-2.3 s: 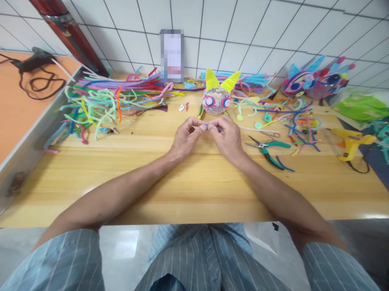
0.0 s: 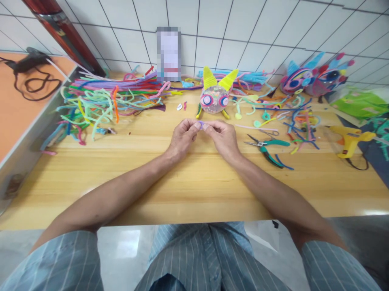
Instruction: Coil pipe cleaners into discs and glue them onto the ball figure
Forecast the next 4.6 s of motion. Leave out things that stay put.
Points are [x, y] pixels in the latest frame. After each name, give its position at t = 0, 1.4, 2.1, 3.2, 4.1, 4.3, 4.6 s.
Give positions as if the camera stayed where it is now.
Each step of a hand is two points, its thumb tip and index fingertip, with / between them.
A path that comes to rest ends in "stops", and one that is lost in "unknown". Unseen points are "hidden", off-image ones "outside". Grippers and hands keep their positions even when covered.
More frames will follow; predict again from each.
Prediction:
right hand: [204, 125]/[200, 127] [200, 125]/[200, 129] [204, 125]/[203, 127] [207, 128]/[206, 131] [206, 127]/[206, 128] [204, 124]/[209, 118] [200, 128]/[207, 120]

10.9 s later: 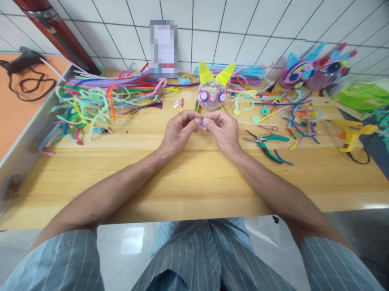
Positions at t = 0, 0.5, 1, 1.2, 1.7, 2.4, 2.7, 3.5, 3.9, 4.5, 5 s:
purple pipe cleaner coil: [202, 124] [202, 124] [201, 125] [201, 125] [202, 124] [208, 134] [209, 137] [212, 136] [208, 133] stops
yellow hot glue gun: [353, 133] [353, 133] [353, 133] [353, 133] [353, 133] [353, 133] [353, 133] [353, 133] [359, 133] [373, 99] [257, 113]
left hand: [205, 121]/[201, 122] [204, 121]/[201, 123] [205, 121]/[200, 126] [206, 121]/[201, 126] [203, 119]/[199, 125] [210, 133]/[205, 135] [213, 136]/[206, 137] [212, 135]/[206, 138] [207, 133]/[203, 136] stops
right hand: [202, 117]/[203, 119] [201, 119]/[202, 120] [201, 120]/[202, 122] [201, 120]/[203, 122] [204, 118]/[203, 117] [208, 133]/[207, 128] [209, 136]/[207, 135] [250, 125]/[250, 122] [353, 146]/[365, 145] [348, 112]/[346, 115] [252, 124]/[251, 127]

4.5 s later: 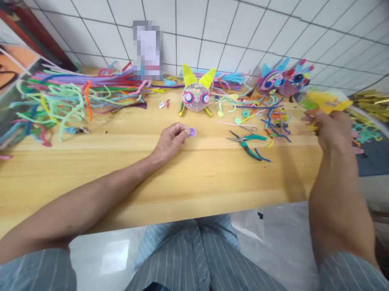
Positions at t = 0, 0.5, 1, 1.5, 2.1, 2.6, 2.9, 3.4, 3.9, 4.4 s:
yellow hot glue gun: [325, 103] [235, 113] [227, 124] stops
right hand: [309, 114]/[307, 116] [231, 123]/[231, 126] [225, 133]/[226, 138] [225, 134]/[227, 138] stops

